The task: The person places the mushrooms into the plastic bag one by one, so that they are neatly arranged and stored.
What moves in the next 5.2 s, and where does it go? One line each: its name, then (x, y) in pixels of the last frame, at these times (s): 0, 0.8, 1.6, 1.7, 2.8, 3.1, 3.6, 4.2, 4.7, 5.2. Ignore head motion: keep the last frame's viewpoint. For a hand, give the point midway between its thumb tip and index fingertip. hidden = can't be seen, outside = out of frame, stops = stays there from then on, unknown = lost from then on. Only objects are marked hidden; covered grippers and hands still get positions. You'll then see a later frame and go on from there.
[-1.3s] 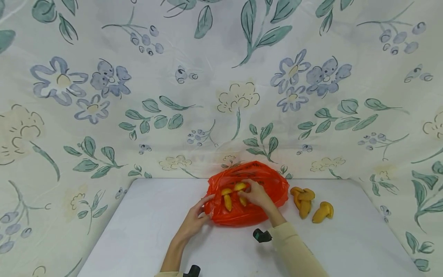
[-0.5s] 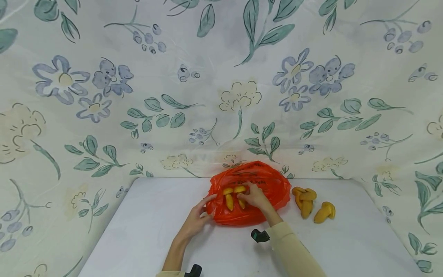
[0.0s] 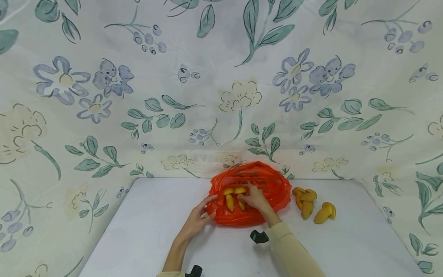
right hand: (229, 190) (229, 190) (234, 186) (235, 185) (255, 182) (263, 182) (274, 184) (287, 190) (299, 192) (311, 195)

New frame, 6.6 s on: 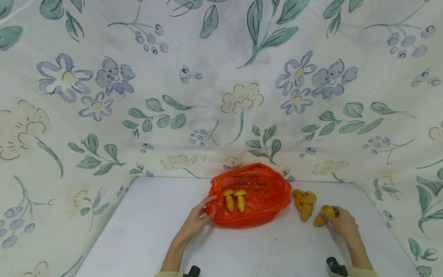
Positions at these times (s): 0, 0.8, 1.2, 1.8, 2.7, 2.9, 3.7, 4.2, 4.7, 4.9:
yellow mushroom: (325, 215) (324, 214) (324, 215) (324, 214) (324, 213) (324, 212) (326, 202) (323, 196) (317, 193) (313, 192)
right hand: (314, 208) (315, 208) (314, 208) (313, 208) (312, 205) (312, 204) (312, 193) (310, 189) (302, 186) (299, 185)

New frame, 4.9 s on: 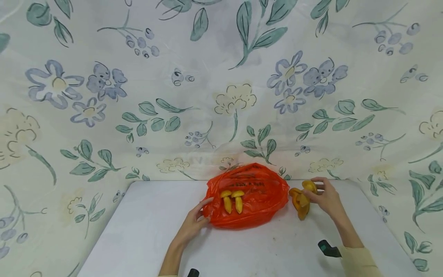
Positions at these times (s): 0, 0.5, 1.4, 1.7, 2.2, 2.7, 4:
yellow mushroom: (307, 190) (300, 186) (280, 184) (273, 185) (264, 185) (256, 189) (251, 195)
right hand: (295, 184) (287, 179) (268, 175) (262, 176) (252, 178) (243, 181) (237, 188)

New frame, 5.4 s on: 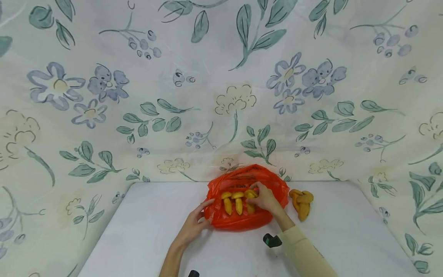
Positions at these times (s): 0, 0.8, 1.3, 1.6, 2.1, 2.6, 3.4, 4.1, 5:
right hand: (237, 193) (237, 193) (237, 194) (238, 193) (240, 190) (243, 185) (252, 182) (267, 182) (289, 187)

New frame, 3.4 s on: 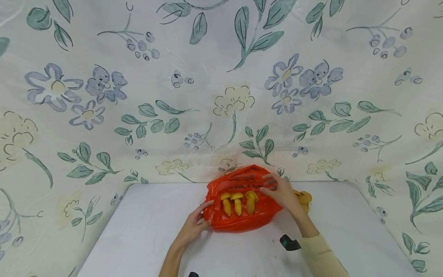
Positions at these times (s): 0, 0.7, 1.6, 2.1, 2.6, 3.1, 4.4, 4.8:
right hand: (250, 183) (265, 183) (287, 187) (290, 193) (294, 197) stops

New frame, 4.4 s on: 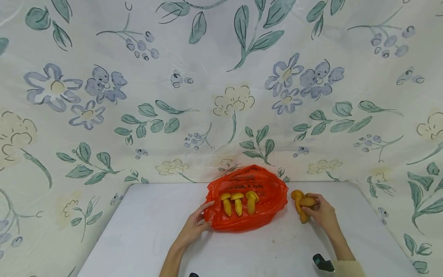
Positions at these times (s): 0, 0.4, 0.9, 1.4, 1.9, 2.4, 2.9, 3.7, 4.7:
yellow mushroom: (305, 209) (304, 208) (304, 210) (303, 212) (292, 213) (289, 215) (288, 216) (294, 214) (301, 201)
right hand: (294, 201) (293, 201) (292, 201) (290, 202) (290, 203) (280, 207) (274, 208) (279, 206) (286, 194)

